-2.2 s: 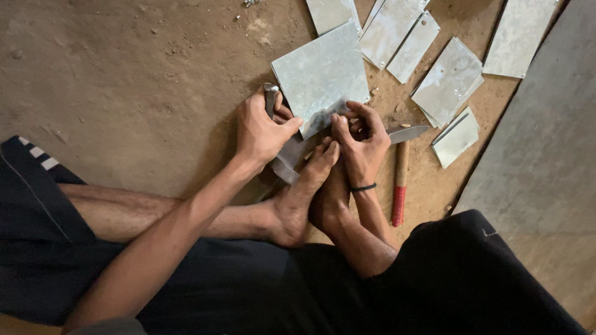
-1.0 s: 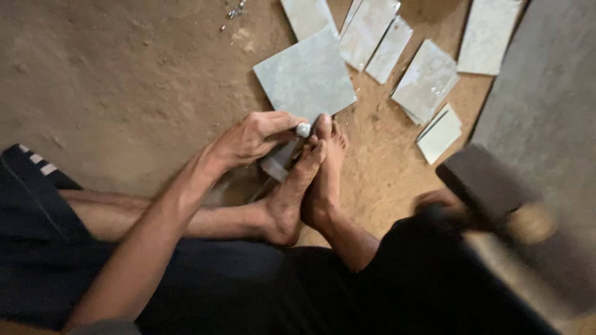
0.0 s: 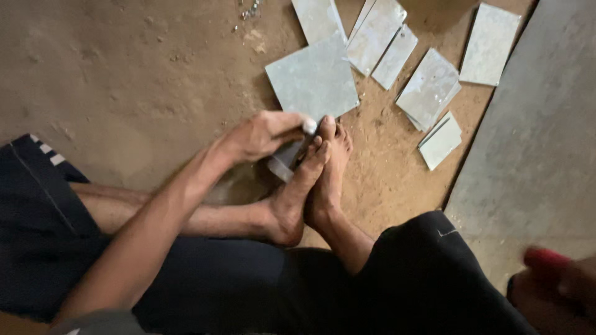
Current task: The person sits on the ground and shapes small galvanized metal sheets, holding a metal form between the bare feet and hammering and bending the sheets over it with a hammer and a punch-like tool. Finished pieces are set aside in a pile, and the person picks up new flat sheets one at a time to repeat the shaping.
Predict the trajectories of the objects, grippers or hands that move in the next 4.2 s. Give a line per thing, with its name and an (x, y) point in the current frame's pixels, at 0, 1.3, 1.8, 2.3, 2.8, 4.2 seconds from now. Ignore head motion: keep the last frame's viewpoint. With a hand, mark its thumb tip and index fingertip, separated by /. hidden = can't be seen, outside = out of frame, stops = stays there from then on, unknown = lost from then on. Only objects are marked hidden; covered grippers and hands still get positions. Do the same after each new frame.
hammer with red-tipped wooden handle: (557, 266) (352, 173) (348, 174) (339, 161) (342, 167) (395, 185)
steel punch: (307, 129) (314, 141) (306, 134) (303, 131) (307, 130) (247, 92)
square galvanized metal sheet: (312, 82) (312, 82) (312, 82) (312, 82) (312, 82) (437, 80)
left hand: (300, 135)/(309, 123) (294, 143)/(316, 137) (291, 133)/(313, 125) (290, 134)/(312, 123) (292, 131)/(312, 122) (281, 100)/(272, 93)
right hand: (327, 126)/(315, 134) (329, 125)/(321, 123) (361, 172)/(359, 173) (352, 168)/(351, 163) (369, 173)/(361, 176) (463, 113)/(473, 95)

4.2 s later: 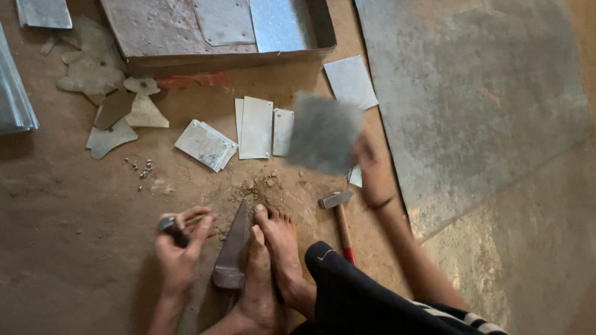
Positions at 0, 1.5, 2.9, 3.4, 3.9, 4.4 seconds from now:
steel punch: (173, 231) (173, 232) (287, 140) (285, 142) (223, 126) (186, 219)
square galvanized metal sheet: (323, 134) (352, 83) stops
square galvanized metal sheet: (281, 20) (274, 7) (323, 131) (323, 139) (294, 130) (225, 172)
left hand: (206, 219)/(195, 219) (190, 215)/(178, 215) (291, 131)/(289, 119) (290, 136)/(287, 134) (252, 118)/(236, 122) (202, 201)/(207, 199)
right hand: (356, 148)/(355, 130) (287, 7)/outside (338, 143)/(347, 125) (332, 154)/(337, 142) (310, 161)/(313, 154) (251, 197)/(246, 178)

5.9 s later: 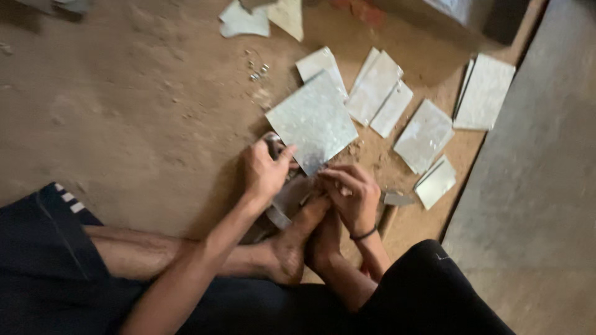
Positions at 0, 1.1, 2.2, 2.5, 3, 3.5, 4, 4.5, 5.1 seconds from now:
hammer with red-tipped wooden handle: (388, 220) (388, 220) (388, 220) (388, 220) (388, 220) (388, 220) (386, 233) (470, 277) (405, 238)
steel punch: (273, 147) (268, 152) (268, 153) (268, 152) (259, 130) (313, 172) (316, 182) stops
left hand: (293, 146)/(287, 150) (290, 153)/(285, 156) (290, 153)/(283, 157) (291, 152)/(283, 157) (270, 141)/(280, 127) (304, 179)/(314, 163) (304, 186)/(317, 173) (307, 190)/(323, 177) (308, 190)/(324, 176)
right hand: (325, 182)/(324, 172) (344, 149)/(344, 151) (341, 150)/(342, 153) (341, 150)/(342, 153) (340, 152)/(343, 154) (345, 155)/(348, 155) (318, 183)/(320, 168) (314, 182)/(319, 170) (314, 189)/(326, 163)

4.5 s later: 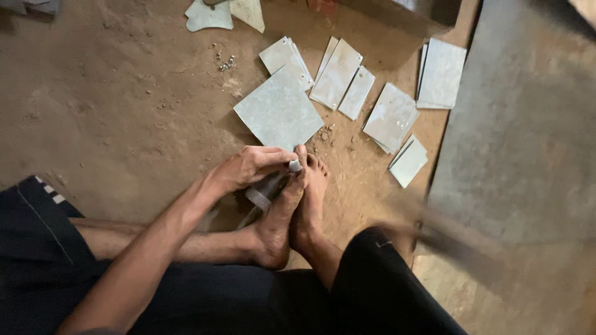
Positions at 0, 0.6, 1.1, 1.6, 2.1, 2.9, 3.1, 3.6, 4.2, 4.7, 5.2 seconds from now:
hammer with red-tipped wooden handle: (442, 237) (378, 208) (458, 258) (495, 282) (500, 297) (360, 190) (359, 187) (340, 166) stops
steel punch: (294, 167) (293, 166) (293, 166) (292, 161) (294, 163) (286, 147) (228, 99) (231, 100) (284, 171) (280, 174) (246, 130)
square galvanized metal sheet: (278, 112) (278, 112) (278, 112) (278, 112) (278, 112) (278, 112) (278, 112) (289, 110) (319, 149) (317, 151) (300, 122)
left hand: (283, 172)/(297, 158) (283, 171)/(297, 157) (281, 169)/(298, 155) (282, 167)/(294, 153) (283, 167)/(294, 155) (284, 155)/(288, 142) (243, 105)/(232, 103) (256, 110)/(243, 112) (285, 172)/(282, 164) (279, 178)/(282, 166) (272, 141)/(254, 136)
right hand: (290, 165)/(294, 155) (290, 171)/(299, 146) (291, 168)/(294, 155) (294, 165)/(292, 159) (290, 170)/(293, 154) (294, 163)/(295, 150) (290, 163)/(290, 156) (314, 155)/(320, 140) (330, 144)/(336, 129) (332, 144)/(334, 132) (319, 114)/(333, 90)

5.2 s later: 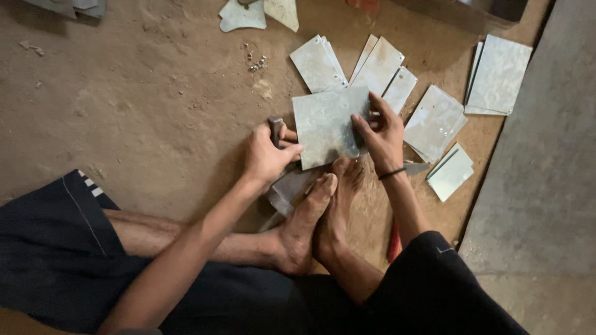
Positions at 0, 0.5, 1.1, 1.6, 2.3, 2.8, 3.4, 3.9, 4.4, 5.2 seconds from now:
hammer with red-tipped wooden handle: (397, 223) (397, 223) (397, 223) (397, 223) (397, 223) (397, 223) (397, 223) (397, 223) (397, 223) (503, 287)
steel punch: (276, 132) (283, 141) (284, 142) (279, 141) (273, 149) (272, 150) (270, 151) (271, 149) (246, 141) (316, 175)
square galvanized metal sheet: (332, 127) (325, 127) (317, 131) (323, 124) (319, 131) stops
left hand: (301, 145)/(283, 139) (303, 152)/(289, 146) (304, 147)/(287, 136) (303, 153)/(283, 151) (298, 153)/(278, 158) (298, 153)/(278, 159) (299, 154)/(277, 158) (298, 154)/(277, 158) (278, 139)/(259, 146) (306, 182)/(318, 169)
right hand: (353, 118)/(370, 92) (285, 85)/(281, 71) (281, 91)/(287, 88) (301, 182)/(309, 174) (342, 166)/(349, 162) (339, 165)/(348, 162) (340, 167)/(349, 163) (339, 167)/(348, 162) (326, 171)/(333, 156) (321, 170)/(328, 162)

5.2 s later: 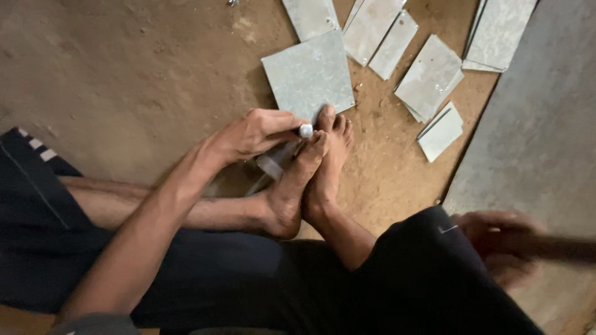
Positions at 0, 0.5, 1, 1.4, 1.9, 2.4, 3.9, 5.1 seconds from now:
hammer with red-tipped wooden handle: (554, 248) (513, 274) (513, 268) (416, 162) (357, 165) (532, 274) (507, 249) (380, 188)
steel punch: (304, 132) (302, 120) (305, 120) (305, 141) (305, 128) (307, 131) (307, 123) (239, 87)
left hand: (294, 140)/(307, 126) (293, 129)/(304, 112) (296, 130)/(305, 116) (282, 141)/(311, 129) (295, 140)/(309, 133) (297, 139)/(312, 125) (297, 135)/(308, 121) (266, 95)/(250, 94)
right hand: (310, 128)/(317, 119) (323, 116)/(318, 119) (324, 116)/(319, 119) (313, 128)/(319, 110) (329, 132)/(324, 112) (328, 117)/(317, 120) (324, 115)/(314, 115) (330, 119)/(316, 128)

